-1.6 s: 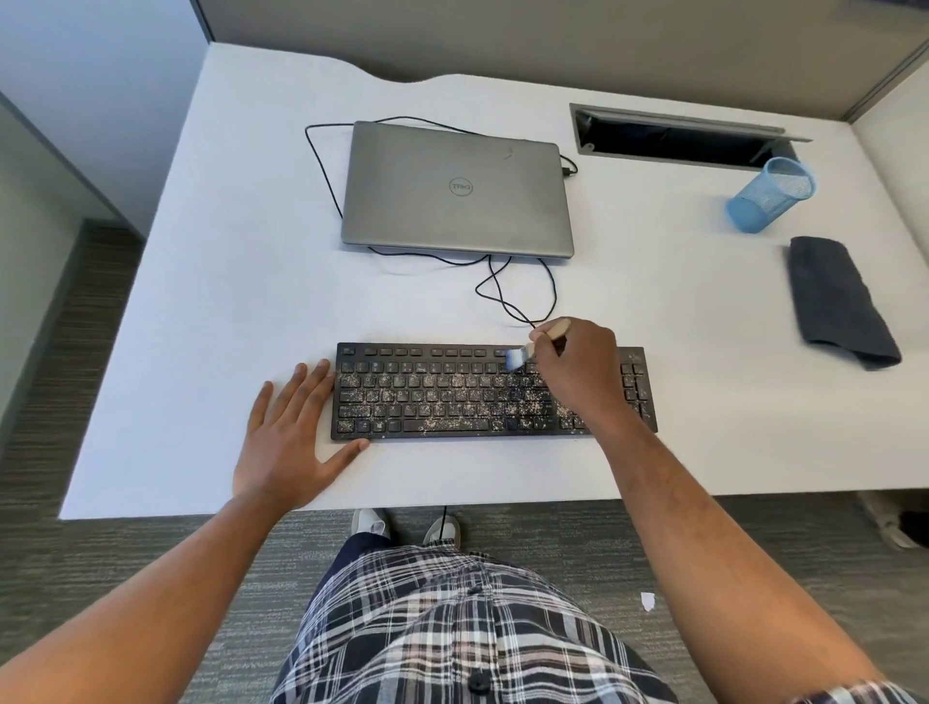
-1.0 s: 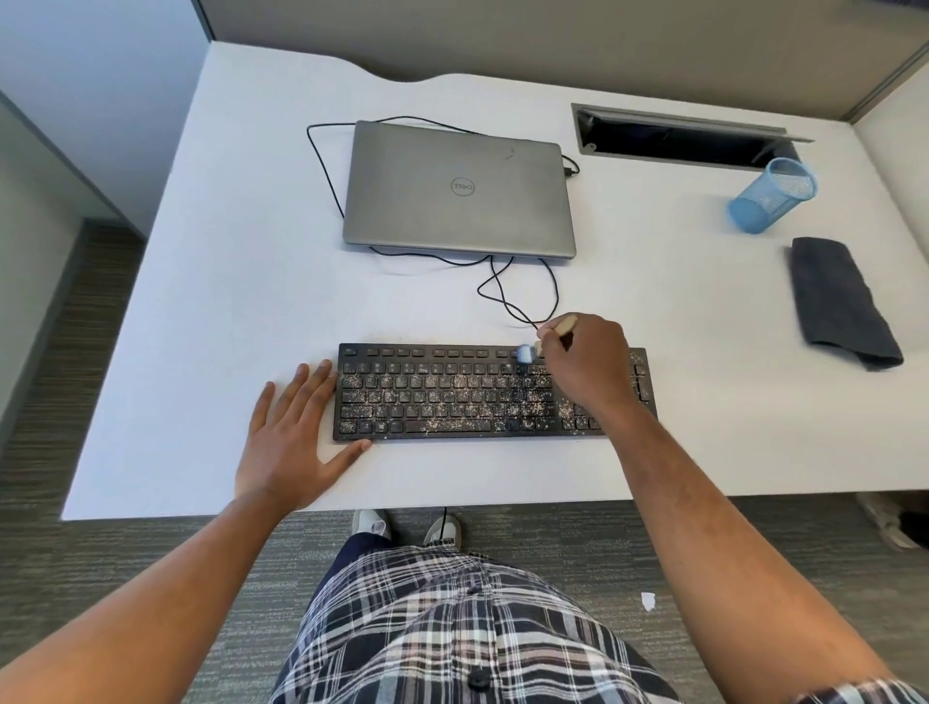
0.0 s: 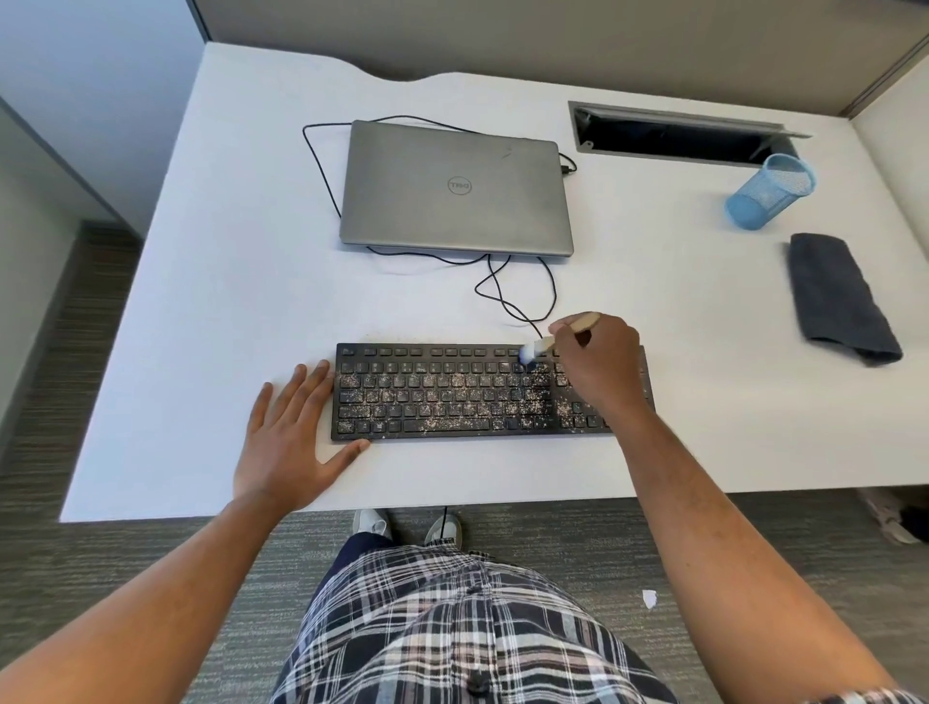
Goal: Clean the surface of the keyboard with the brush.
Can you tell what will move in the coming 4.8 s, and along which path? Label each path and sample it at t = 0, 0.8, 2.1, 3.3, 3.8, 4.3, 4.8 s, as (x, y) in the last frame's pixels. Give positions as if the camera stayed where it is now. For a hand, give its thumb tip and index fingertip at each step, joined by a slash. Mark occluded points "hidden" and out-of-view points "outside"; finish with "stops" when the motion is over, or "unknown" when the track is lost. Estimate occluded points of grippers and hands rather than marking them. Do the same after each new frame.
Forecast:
small wooden-handled brush with blue bristles: (557, 337) (565, 335) (586, 342) (611, 336) (619, 339) (630, 344) (643, 341)
right hand: (566, 327)/(551, 337) (571, 327)/(558, 336) (591, 334)/(577, 345) (616, 332)/(601, 338) (626, 335)/(609, 342) (636, 338)/(619, 344) (653, 338)/(635, 340)

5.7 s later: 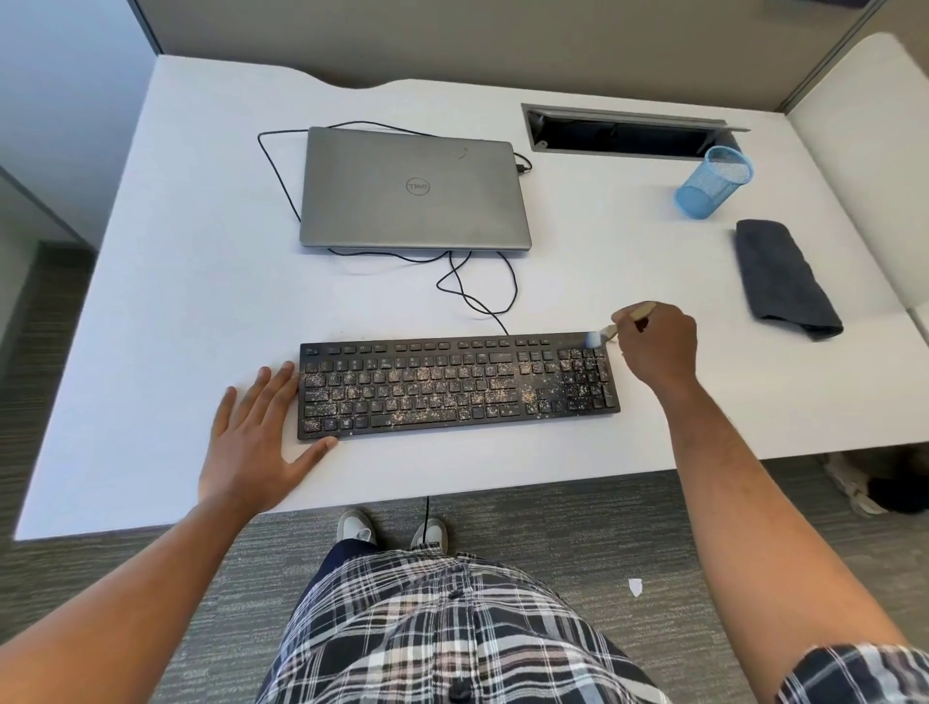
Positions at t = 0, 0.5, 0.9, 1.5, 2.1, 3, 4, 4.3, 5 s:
small wooden-handled brush with blue bristles: (620, 325) (623, 318) (618, 319) (623, 315) (408, 341) (296, 338) (283, 389) (290, 389) (289, 416)
left hand: (328, 434)/(292, 371) (327, 434)/(293, 371) (327, 434)/(292, 371) (327, 434)/(291, 371) (329, 432)/(289, 368) (324, 433)/(287, 369) (300, 435)/(289, 369) stops
right hand: (629, 321)/(612, 325) (630, 316)/(614, 319) (627, 313)/(609, 320) (629, 314)/(615, 312) (407, 338)/(405, 338) (289, 341)/(287, 342) (273, 383)/(273, 393) (281, 384)/(281, 394) (281, 410)/(279, 418)

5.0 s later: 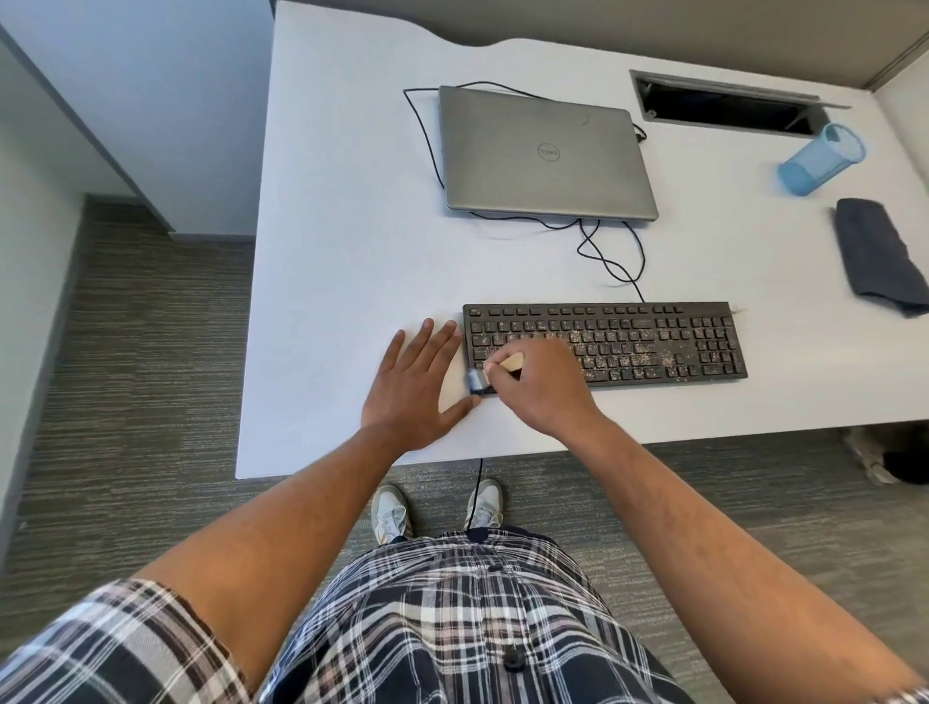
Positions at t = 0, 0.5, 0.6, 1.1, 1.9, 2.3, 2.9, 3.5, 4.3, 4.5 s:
small wooden-handled brush with blue bristles: (495, 370) (515, 371) (509, 380) (519, 387) (525, 364) (519, 363) (525, 367) (528, 371) (544, 367) (545, 368)
right hand: (489, 364)/(483, 372) (512, 363)/(505, 370) (506, 371)/(498, 377) (517, 381)/(509, 386) (526, 357)/(517, 363) (518, 356)/(509, 361) (520, 362)/(513, 370) (526, 366)/(518, 371) (539, 362)/(532, 368) (541, 362)/(533, 369)

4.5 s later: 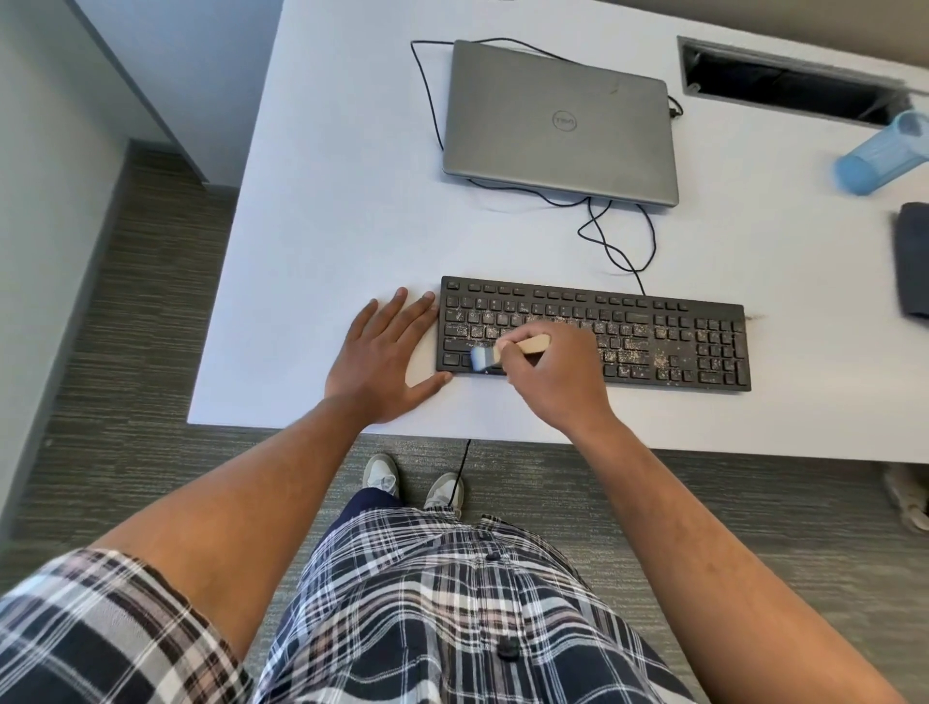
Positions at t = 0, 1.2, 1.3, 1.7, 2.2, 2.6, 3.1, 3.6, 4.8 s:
small wooden-handled brush with blue bristles: (508, 351) (519, 357) (520, 360) (528, 351) (539, 348) (517, 364) (542, 362) (544, 353) (561, 352)
right hand: (504, 344)/(496, 351) (515, 352)/(508, 357) (518, 353)/(510, 359) (523, 347)/(516, 352) (535, 343)/(526, 350) (514, 356)/(508, 361) (539, 355)/(532, 358) (542, 345)/(534, 348) (558, 355)/(551, 352)

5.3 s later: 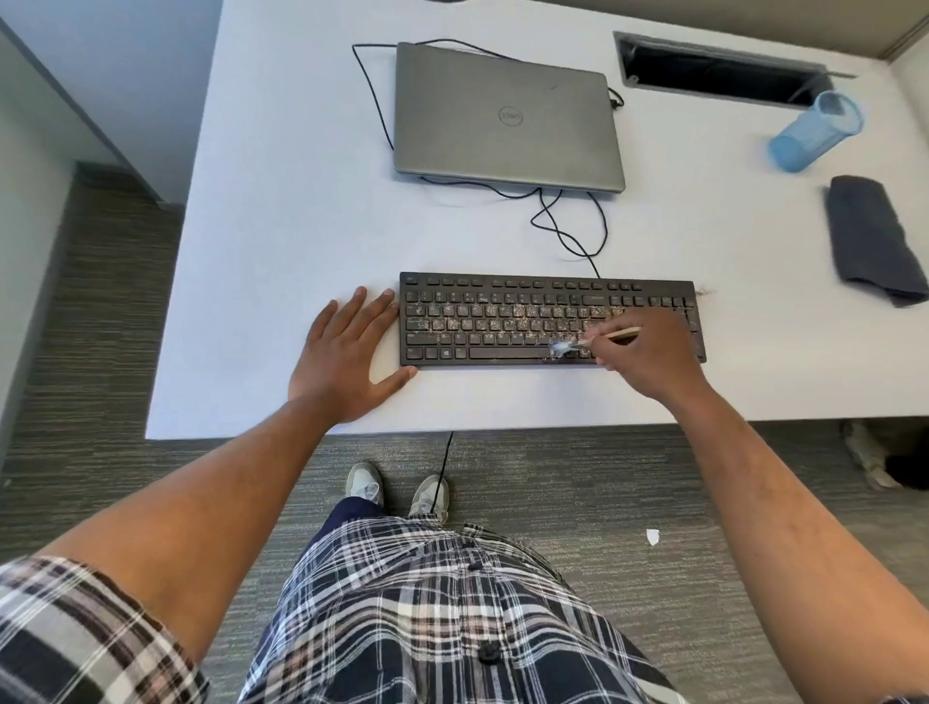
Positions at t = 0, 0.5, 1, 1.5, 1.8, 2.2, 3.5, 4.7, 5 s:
small wooden-handled brush with blue bristles: (595, 340) (638, 332) (544, 346) (486, 356) (474, 354) (495, 354) (499, 344) (520, 352) (527, 350)
right hand: (592, 339)/(584, 337) (634, 325)/(628, 328) (542, 345)/(537, 337) (483, 364)/(474, 351) (471, 358)/(463, 350) (489, 350)/(484, 342) (491, 344)/(483, 346) (515, 349)/(507, 348) (522, 346)/(514, 345)

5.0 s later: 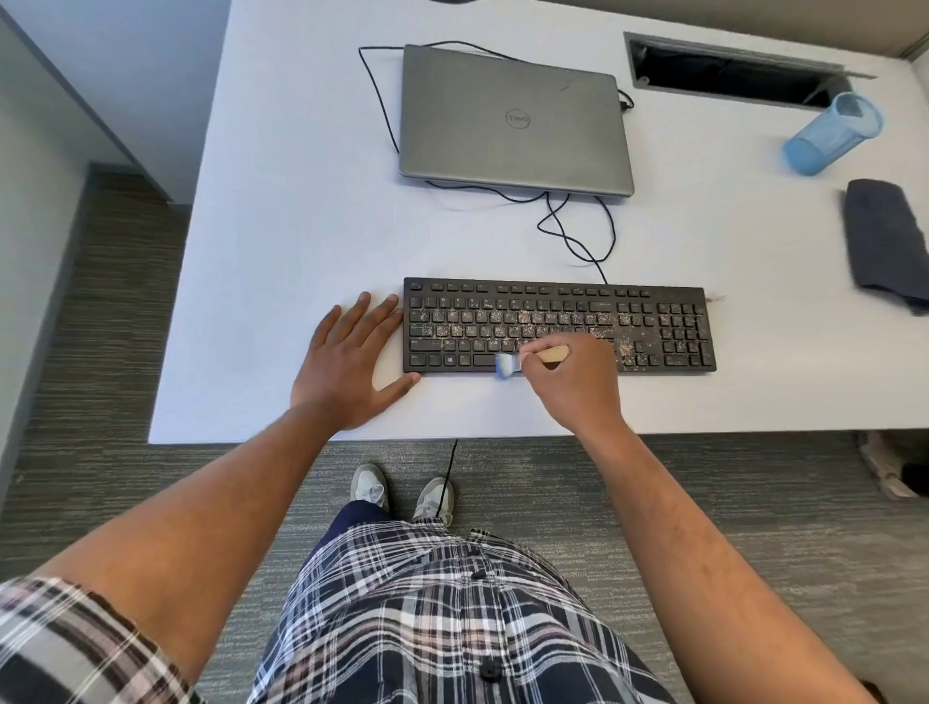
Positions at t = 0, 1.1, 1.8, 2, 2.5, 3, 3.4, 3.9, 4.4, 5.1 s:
small wooden-handled brush with blue bristles: (531, 359) (593, 362) (585, 352) (586, 356) (591, 349) (584, 358) (586, 354) (542, 358) (559, 353) (456, 322)
right hand: (526, 354)/(518, 353) (588, 356)/(579, 355) (577, 348)/(569, 349) (575, 353)/(569, 358) (585, 347)/(575, 350) (573, 359)/(567, 364) (575, 355)/(570, 360) (536, 356)/(528, 353) (555, 349)/(546, 351) (446, 324)/(446, 321)

